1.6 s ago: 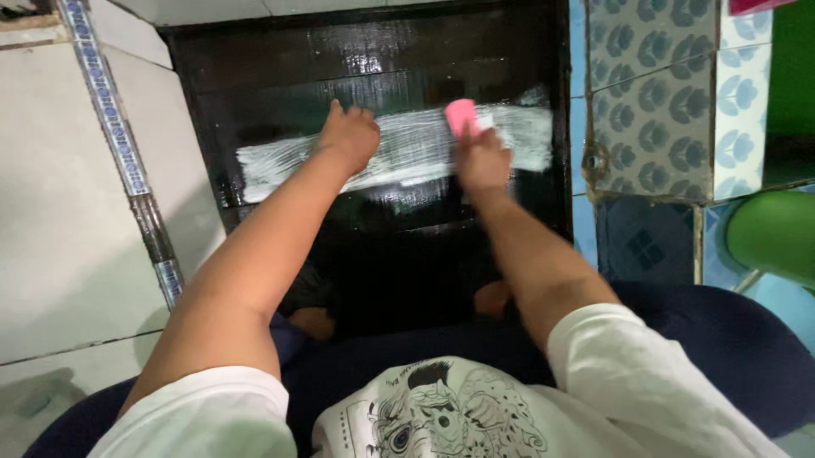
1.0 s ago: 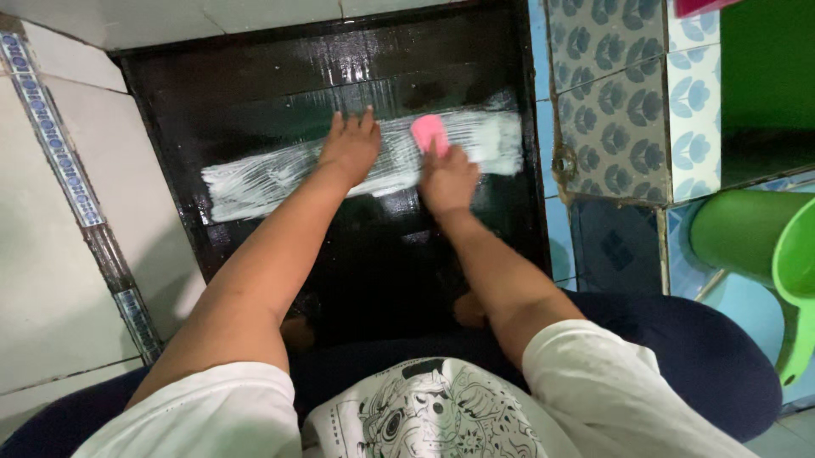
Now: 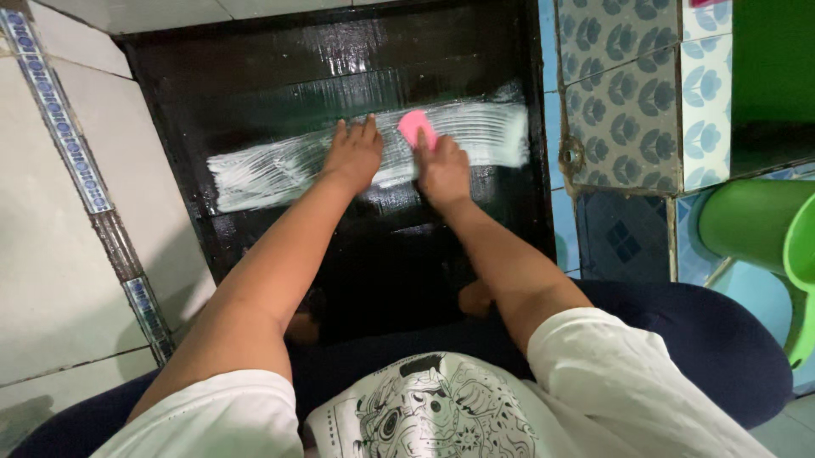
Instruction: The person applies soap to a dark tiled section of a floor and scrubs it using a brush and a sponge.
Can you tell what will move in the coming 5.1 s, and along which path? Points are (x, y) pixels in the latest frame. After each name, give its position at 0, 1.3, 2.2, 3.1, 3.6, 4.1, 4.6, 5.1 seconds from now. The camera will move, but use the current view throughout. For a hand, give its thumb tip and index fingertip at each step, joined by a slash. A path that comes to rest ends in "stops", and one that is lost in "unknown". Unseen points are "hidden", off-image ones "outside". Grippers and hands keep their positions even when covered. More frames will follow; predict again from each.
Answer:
pink scrub brush: (418, 132) (300, 154) (204, 178) (228, 175) (208, 179) (214, 185) (211, 170) (224, 175)
left hand: (363, 160)/(374, 131) (337, 185)/(340, 156) (246, 177)/(226, 156) (266, 171)/(248, 153) (259, 182)/(239, 163) (260, 182)/(240, 163) (244, 189)/(245, 157) (248, 188)/(239, 153)
right hand: (427, 156)/(428, 129) (364, 153)/(337, 140) (309, 139)/(285, 126) (311, 127)/(311, 118) (310, 130)/(308, 121) stops

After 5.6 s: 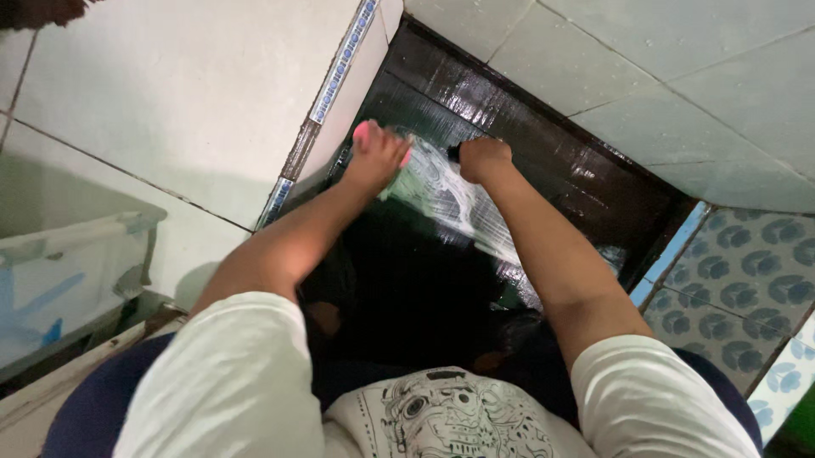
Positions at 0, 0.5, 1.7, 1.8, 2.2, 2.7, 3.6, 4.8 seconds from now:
pink scrub brush: (382, 144) (376, 153) (379, 140) (367, 160) (385, 133) (388, 136) (369, 165) (385, 141)
left hand: (394, 163)/(405, 141) (384, 174)/(403, 148) (388, 155)/(404, 133) (380, 169)/(396, 148) (392, 154)/(408, 128) (395, 151)/(412, 128) (377, 176)/(395, 154) (395, 158)/(410, 135)

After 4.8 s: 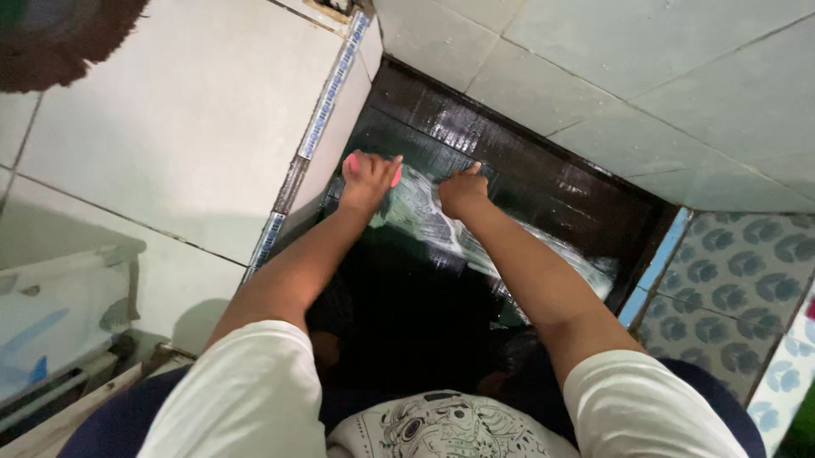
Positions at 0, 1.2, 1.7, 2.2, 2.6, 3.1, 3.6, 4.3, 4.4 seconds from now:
pink scrub brush: (373, 169) (380, 217) (367, 205) (368, 198) (376, 169) (378, 169) (376, 166) (374, 202) (369, 217)
left hand: (384, 185)/(397, 163) (394, 222)/(401, 207) (375, 213)/(393, 189) (377, 212)/(390, 184) (380, 191)/(397, 160) (378, 189)/(399, 164) (375, 190)/(397, 159) (382, 215)/(397, 190) (380, 221)/(395, 202)

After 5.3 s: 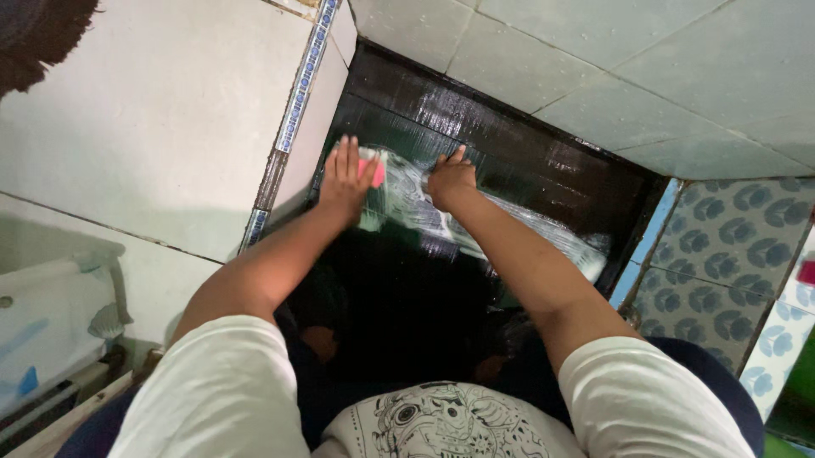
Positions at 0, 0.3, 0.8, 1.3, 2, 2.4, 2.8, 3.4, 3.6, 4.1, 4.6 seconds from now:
pink scrub brush: (358, 169) (365, 210) (360, 206) (369, 214) (378, 186) (378, 215) (399, 188) (403, 204) (421, 240) (428, 181) (407, 202)
left hand: (358, 200)/(375, 157) (368, 225)/(383, 192) (364, 215)/(384, 186) (375, 219)/(394, 196) (367, 201)/(400, 178) (382, 216)/(401, 196) (399, 208)/(413, 175) (410, 210)/(420, 187) (418, 236)/(441, 220) (392, 188)/(437, 163) (326, 151)/(359, 139)
right hand: (440, 192)/(445, 157) (441, 191)/(446, 156) (441, 191)/(444, 155) (439, 190)/(447, 156) (435, 193)/(447, 154) (436, 197)/(450, 154) (446, 172)/(450, 167) (466, 171)/(459, 152) (461, 180)/(457, 160) (430, 207)/(445, 169) (402, 223)/(419, 208)

